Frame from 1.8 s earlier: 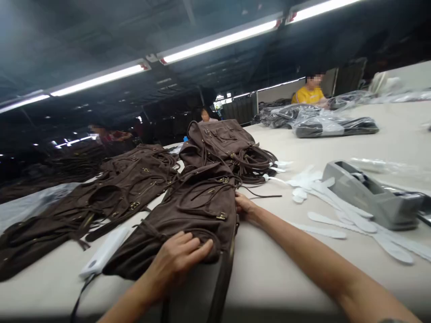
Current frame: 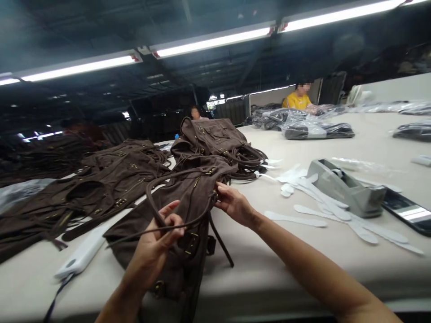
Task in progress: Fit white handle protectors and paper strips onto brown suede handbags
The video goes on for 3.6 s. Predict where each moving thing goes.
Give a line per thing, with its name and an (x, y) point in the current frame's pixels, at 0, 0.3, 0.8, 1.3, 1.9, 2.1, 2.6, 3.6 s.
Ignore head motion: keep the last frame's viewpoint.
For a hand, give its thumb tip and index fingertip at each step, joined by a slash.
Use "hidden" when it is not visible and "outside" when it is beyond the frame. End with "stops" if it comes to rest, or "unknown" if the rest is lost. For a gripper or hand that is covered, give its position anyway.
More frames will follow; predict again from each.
brown suede handbag: (172, 224) (156, 234) (140, 217) (166, 232) (183, 239) (192, 223) (182, 215) (178, 210)
white handle protector strip: (295, 219) (295, 219) (295, 219) (295, 219) (295, 219) (295, 219) (285, 213) (260, 225)
left hand: (184, 230)/(178, 203) (196, 218)/(189, 202) (150, 182)/(139, 175) (196, 230)/(217, 215) (263, 282)/(265, 259) (283, 278)/(284, 269) (245, 204)/(246, 200) (251, 201)/(250, 199)
right hand: (219, 189)/(209, 185) (215, 205)/(199, 193) (190, 208)/(193, 199) (246, 217)/(247, 218) (293, 232)/(275, 229) (290, 239)/(282, 243) (293, 222)/(294, 219) (252, 203)/(253, 205)

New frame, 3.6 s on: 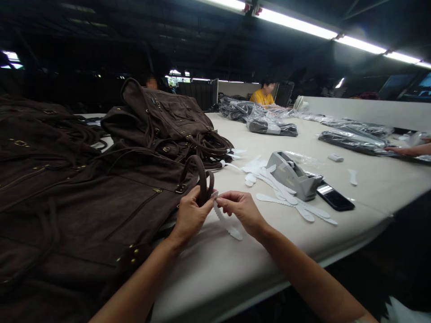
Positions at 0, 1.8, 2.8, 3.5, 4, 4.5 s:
brown suede handbag: (101, 220) (76, 240) (91, 230) (91, 262) (99, 259) (100, 258)
white handle protector strip: (226, 223) (328, 151) (207, 214) (218, 224) (232, 233) (227, 204)
left hand: (217, 195)/(216, 193) (203, 187)/(202, 191) (229, 243)/(232, 232) (222, 253)/(217, 240) (225, 230)/(228, 220) (227, 208)/(226, 202)
right hand: (219, 198)/(218, 200) (326, 163)/(328, 158) (216, 219)/(218, 226) (230, 231)/(221, 249) (240, 234)/(229, 226) (254, 234)/(235, 208)

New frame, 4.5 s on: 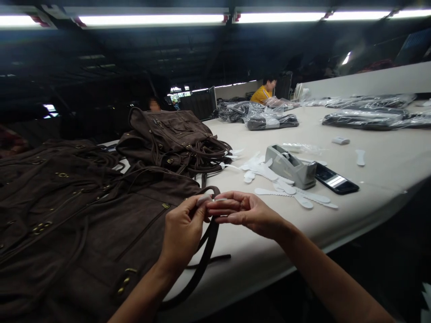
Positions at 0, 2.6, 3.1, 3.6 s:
brown suede handbag: (111, 242) (123, 251) (121, 252) (92, 267)
white handle protector strip: (209, 198) (224, 229) (220, 225) (216, 221)
left hand: (211, 202)/(213, 198) (219, 234)/(220, 233) (234, 243)/(235, 245) (200, 220)/(206, 217)

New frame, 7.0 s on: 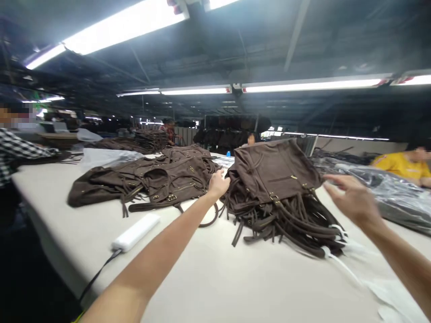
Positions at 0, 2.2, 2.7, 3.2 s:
brown suede handbag: (176, 177) hidden (238, 245) (221, 266)
right hand: (322, 184)/(323, 179) (272, 272)/(266, 256) (284, 273)/(278, 262) (313, 296)/(318, 299)

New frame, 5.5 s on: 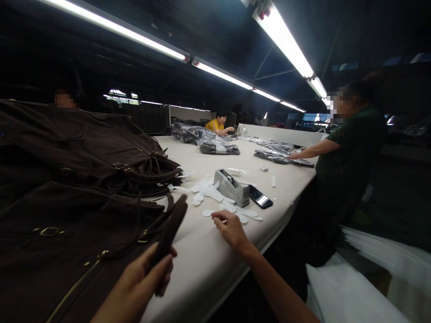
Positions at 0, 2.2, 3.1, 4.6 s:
brown suede handbag: (67, 251) (89, 238) (98, 263) (44, 270)
white handle protector strip: (213, 214) (184, 242) (215, 250) (185, 235)
left hand: (176, 259)/(176, 259) (195, 247)/(194, 231) (208, 246)/(206, 247) (184, 237)/(186, 235)
right hand: (215, 218)/(210, 216) (189, 243)/(185, 255) (225, 252)/(214, 248) (196, 229)/(192, 226)

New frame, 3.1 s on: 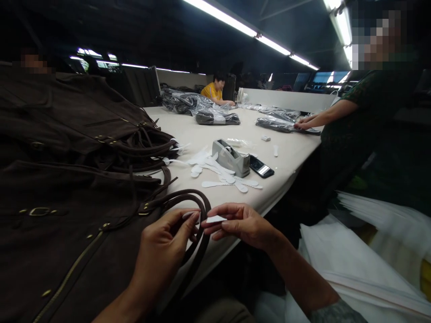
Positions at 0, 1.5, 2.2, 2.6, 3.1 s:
brown suede handbag: (67, 242) outside outside outside outside
white handle protector strip: (210, 220) (177, 206) (175, 205) (176, 210) (174, 213)
left hand: (202, 216)/(201, 217) (175, 209)/(178, 207) (173, 211)/(177, 219) stops
right hand: (221, 222)/(210, 218) (188, 201)/(185, 198) (187, 206)/(177, 198) (184, 208)/(176, 200) (183, 214)/(175, 205)

